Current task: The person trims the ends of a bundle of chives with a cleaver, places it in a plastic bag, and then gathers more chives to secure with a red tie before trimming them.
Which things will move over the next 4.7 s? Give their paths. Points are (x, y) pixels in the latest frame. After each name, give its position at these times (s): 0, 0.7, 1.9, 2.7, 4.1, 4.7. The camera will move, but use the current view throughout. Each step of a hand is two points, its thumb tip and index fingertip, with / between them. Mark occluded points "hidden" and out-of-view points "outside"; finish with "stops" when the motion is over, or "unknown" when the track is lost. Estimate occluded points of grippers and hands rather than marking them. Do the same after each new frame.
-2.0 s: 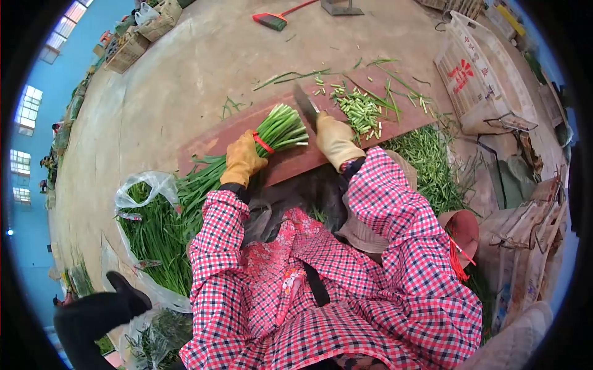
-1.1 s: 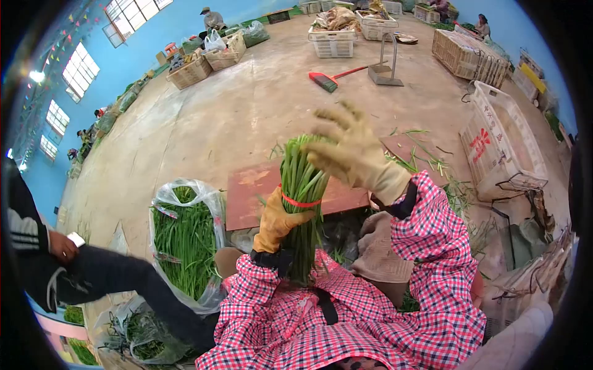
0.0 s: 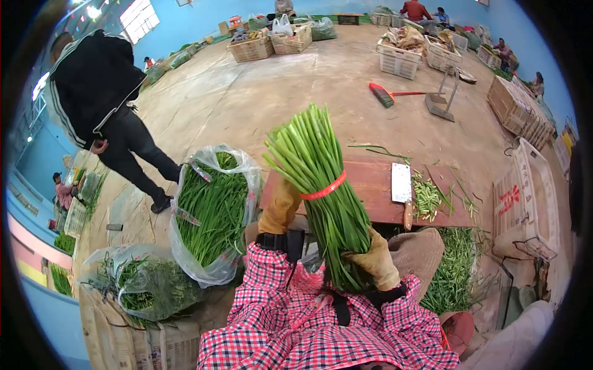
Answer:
chive bundle bound with a red band: (327, 196) (304, 202) (268, 368) outside hidden hidden
left hand: (296, 178)/(304, 158) (264, 185)/(281, 163) outside outside (390, 181)/(391, 175) (378, 210)/(378, 208)
right hand: (343, 255)/(351, 222) (330, 254)/(335, 228) (295, 303)/(289, 292) (292, 299)/(284, 290) (454, 240)/(455, 237) (477, 328)/(480, 325)

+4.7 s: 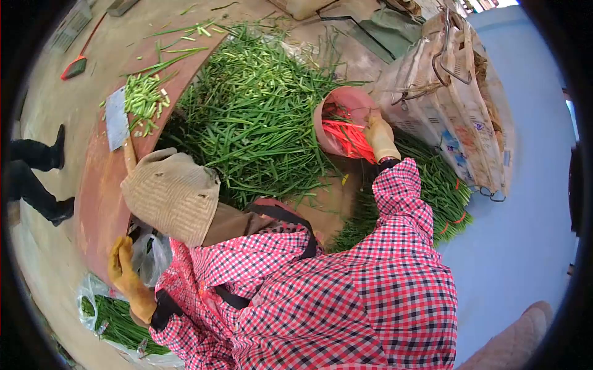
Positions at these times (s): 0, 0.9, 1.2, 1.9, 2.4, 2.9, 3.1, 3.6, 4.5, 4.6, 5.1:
red tie strip: hidden hidden hidden (362, 64) (69, 274) (122, 278) (113, 269) (125, 269) (90, 208) (92, 204) (93, 201)
left hand: (120, 249)/(120, 239) (121, 230)/(122, 225) (118, 230)/(119, 223) (87, 218)/(93, 205) (70, 290)/(72, 269) (109, 282)/(120, 273) (107, 278)/(116, 268) (82, 277)/(87, 266) (88, 228)/(84, 222) (100, 223)/(95, 214) (88, 230)/(80, 223)
right hand: (368, 127)/(366, 120) (368, 131)/(368, 130) (368, 132)/(368, 132) (375, 100)/(368, 96) (116, 267)/(115, 265) (83, 269)/(79, 258) (84, 268)/(79, 259) (116, 266)/(90, 265) (111, 224)/(109, 218) (114, 216)/(112, 211) (110, 238)/(105, 227)

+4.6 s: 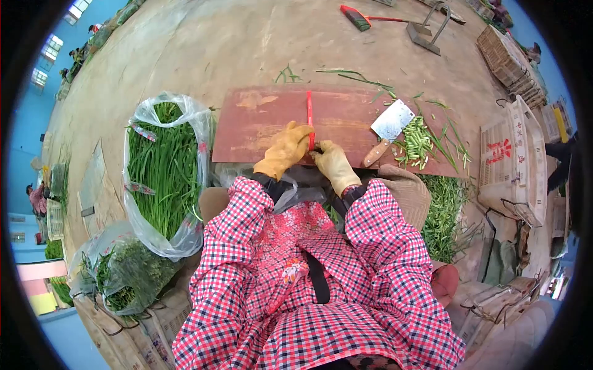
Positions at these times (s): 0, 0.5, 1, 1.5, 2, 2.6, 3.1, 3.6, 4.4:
left hand: (307, 141)/(310, 131) (294, 127)/(296, 114) (289, 126)/(296, 117) (258, 142)/(270, 124) (328, 189)/(349, 171) (191, 172)/(193, 162) (169, 155)/(174, 140) (151, 169)/(167, 154) (333, 264)/(342, 249)
right hand: (311, 153)/(312, 148) (315, 167)/(318, 155) (270, 210)/(263, 192) (273, 228)/(260, 203) (287, 207)/(277, 197) (295, 170)/(285, 162) (288, 183)/(279, 177) (284, 179)/(277, 176) (244, 243)/(239, 243)

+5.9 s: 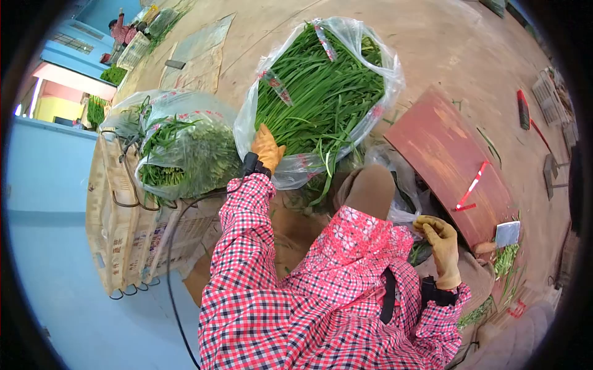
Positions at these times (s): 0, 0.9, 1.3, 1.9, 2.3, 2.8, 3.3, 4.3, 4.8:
loose bunch of chives: hidden hidden hidden hidden hidden hidden (298, 101) (319, 112) (315, 113)
left hand: (284, 146)/(263, 125) (259, 123)/(259, 116) (264, 112)/(263, 101) (344, 111)/(350, 104) (291, 120)/(281, 109) (267, 144)/(262, 140) (259, 134)/(255, 130) (249, 139)/(243, 130) (249, 132)/(242, 117)
right hand: (426, 223)/(420, 218) (292, 171)/(294, 164) (308, 163)/(296, 158) (316, 179)/(299, 180) (338, 156)/(329, 149) (323, 149)/(325, 150) (315, 131)/(320, 136) (288, 127)/(286, 130) (283, 128)/(282, 131)

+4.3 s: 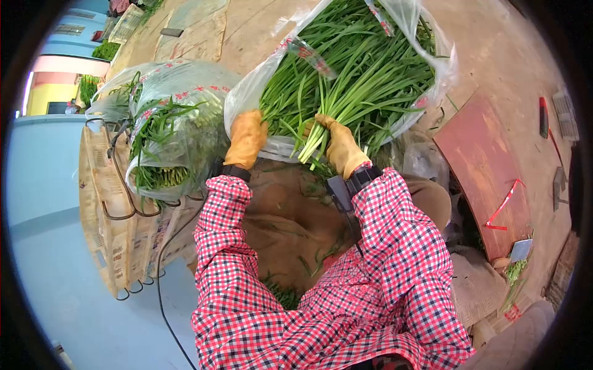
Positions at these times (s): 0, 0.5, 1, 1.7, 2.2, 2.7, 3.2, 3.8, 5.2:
loose bunch of chives: (357, 100) (351, 99) (350, 98) (343, 95) (341, 98) (343, 99) (347, 94) (383, 104) (451, 239)
left hand: (267, 125)/(259, 113) (265, 113)/(257, 96) (270, 114)/(263, 108) (316, 138)/(305, 135) (323, 138)/(316, 145) (324, 149)/(323, 138) (331, 151)/(326, 149) (329, 115)/(292, 80) (447, 266)/(481, 235)
right hand: (318, 116)/(315, 117) (311, 115)/(308, 118) (312, 112)/(309, 115) (329, 110)/(315, 112) (328, 118)/(322, 122) (320, 123)/(319, 122) (333, 121)/(327, 125) (387, 135)/(380, 143) (475, 245)/(481, 236)

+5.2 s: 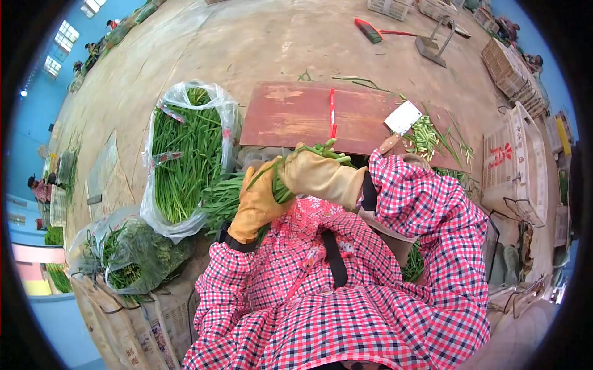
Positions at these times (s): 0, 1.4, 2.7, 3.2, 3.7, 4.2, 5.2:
cleaver with a wooden handle: (399, 122) (399, 122) (399, 122) (411, 122) (420, 120) (415, 128) (417, 124)
loose bunch of chives: (264, 183) (316, 209) (360, 128) (370, 136) (363, 129) (345, 140) (348, 137)
left hand: (293, 199)/(281, 161) (310, 213)/(329, 213) (378, 117)/(380, 114) (381, 130)/(376, 121) (379, 127)/(376, 115) (370, 128)/(370, 121) (369, 131)/(372, 111)
right hand: (297, 169)/(293, 160) (352, 151)/(339, 142) (421, 128)/(421, 135) (397, 141)/(413, 138) (421, 136)/(419, 135) (422, 155)/(426, 149) (430, 146)/(432, 139)

